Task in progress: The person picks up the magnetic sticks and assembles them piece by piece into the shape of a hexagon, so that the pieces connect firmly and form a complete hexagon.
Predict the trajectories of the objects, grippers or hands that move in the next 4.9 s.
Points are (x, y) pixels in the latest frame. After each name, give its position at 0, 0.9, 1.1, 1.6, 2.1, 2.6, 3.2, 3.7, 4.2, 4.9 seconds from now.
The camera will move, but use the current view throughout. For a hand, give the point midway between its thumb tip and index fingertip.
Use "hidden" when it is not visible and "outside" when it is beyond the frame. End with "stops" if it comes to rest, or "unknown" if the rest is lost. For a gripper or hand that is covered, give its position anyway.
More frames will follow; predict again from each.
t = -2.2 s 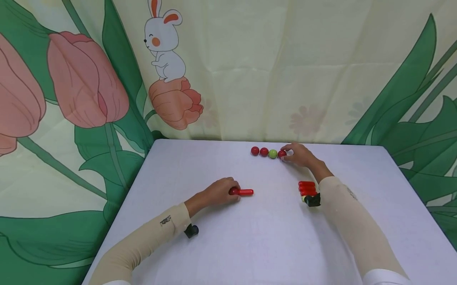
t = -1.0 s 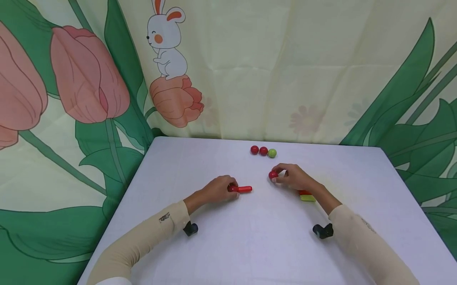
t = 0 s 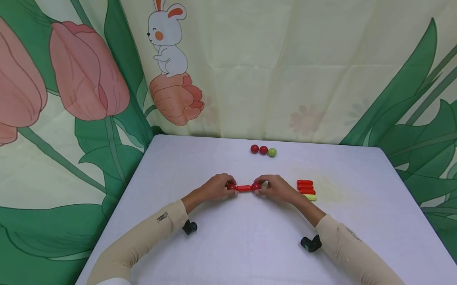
red magnetic ball: (256, 187) (255, 186) (254, 186) (250, 188) stops
red magnetic stick: (305, 182) (305, 182) (305, 182) (305, 182) (305, 182) (305, 182) (304, 178) (296, 175) (275, 184) (259, 188)
left hand: (239, 191) (239, 190) (242, 190) (250, 190) stops
right hand: (256, 189) (256, 188) (255, 188) (252, 190) (261, 189) (299, 179) (306, 180) (299, 178) (277, 187) (260, 191)

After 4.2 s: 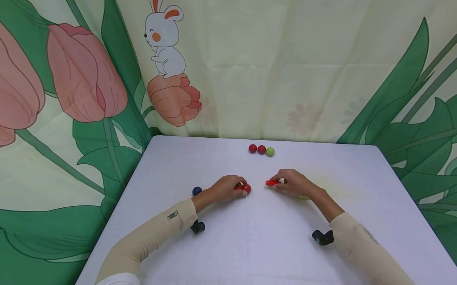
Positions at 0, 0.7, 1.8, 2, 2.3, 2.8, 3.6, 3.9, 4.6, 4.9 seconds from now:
red magnetic ball: (247, 188) (245, 188) (240, 187) (239, 185) stops
red magnetic stick: (273, 183) (257, 187) (252, 186) (250, 185) stops
green magnetic ball: (270, 151) (270, 151) (270, 151) (270, 151) (270, 151) (270, 151) (270, 152) (274, 155) (268, 176) (260, 182)
blue magnetic ball: (197, 191) (196, 190) (192, 192) (190, 193) stops
right hand: (275, 186) (258, 190) (254, 189) (253, 187) (255, 178) (273, 148) (273, 153) (277, 157) (269, 177) (262, 184)

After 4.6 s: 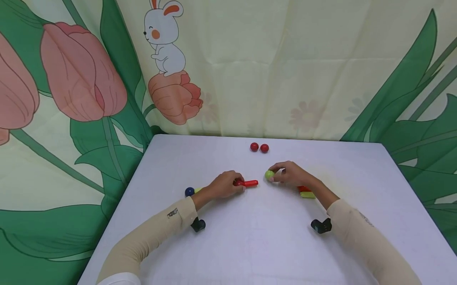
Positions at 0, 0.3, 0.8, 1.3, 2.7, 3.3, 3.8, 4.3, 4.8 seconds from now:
green magnetic ball: (270, 175) (262, 182) (260, 183) (260, 183) (253, 187) stops
red magnetic stick: (307, 184) (307, 184) (307, 184) (307, 184) hidden (304, 185) (303, 182) (304, 179) (294, 174)
blue magnetic ball: (189, 192) (189, 192) (188, 192) (187, 191) (180, 191) stops
right hand: (272, 176) (264, 183) (263, 184) (263, 184) (281, 181) (307, 182) (307, 183) (305, 182) (295, 179)

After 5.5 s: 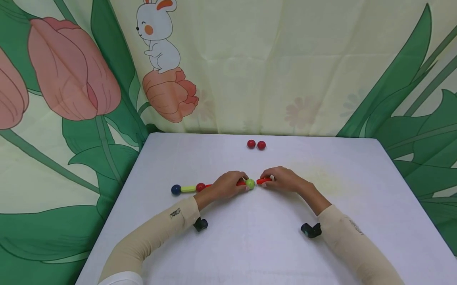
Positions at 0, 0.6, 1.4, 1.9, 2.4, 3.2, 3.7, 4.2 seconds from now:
red magnetic stick: (264, 180) (260, 181) (256, 182) stops
right hand: (265, 185) (260, 185) (256, 185) (261, 185) (265, 175) (265, 146) (262, 150) (265, 153)

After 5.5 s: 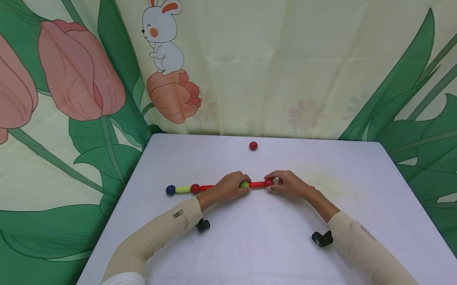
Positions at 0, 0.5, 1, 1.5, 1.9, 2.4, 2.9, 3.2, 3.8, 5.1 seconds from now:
red magnetic ball: (268, 184) (268, 185) (268, 185) (263, 186) (260, 187) (260, 187) (260, 188) (260, 187) (259, 186) (257, 184)
red magnetic stick: (312, 188) (312, 188) (312, 188) (312, 188) (312, 188) (309, 187) (307, 186) (307, 185) (298, 180) (270, 184)
red magnetic stick: (206, 188) (206, 188) (206, 187) (201, 188) (198, 188) stops
red magnetic ball: (195, 188) (195, 188) (194, 188) (189, 188) (186, 189) stops
blue magnetic ball: (171, 190) (170, 190) (170, 189) (164, 189) (161, 190) (162, 190) (161, 191) stops
yellow-green magnetic stick: (183, 189) (183, 189) (182, 189) (177, 189) (174, 189) stops
right hand: (269, 185) (270, 186) (270, 187) (266, 188) (266, 188) (293, 183) (307, 187) (307, 187) (299, 184) (268, 186)

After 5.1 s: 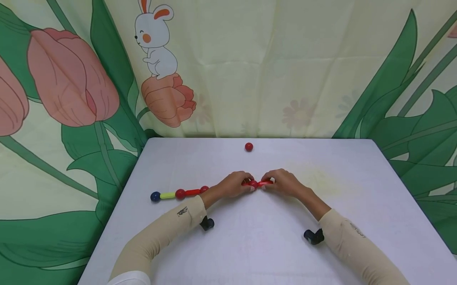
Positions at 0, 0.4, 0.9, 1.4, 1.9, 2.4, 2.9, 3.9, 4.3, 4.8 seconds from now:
red magnetic stick: (192, 192) (192, 192) (194, 192) (195, 191) (196, 191) (197, 186) stops
red magnetic ball: (180, 194) (180, 194) (182, 194) (183, 194) (184, 193) (185, 187) stops
left hand: (257, 186) (254, 181) (217, 180) (185, 187) (171, 197) (172, 195) (173, 196) (170, 198) (171, 197) (194, 181)

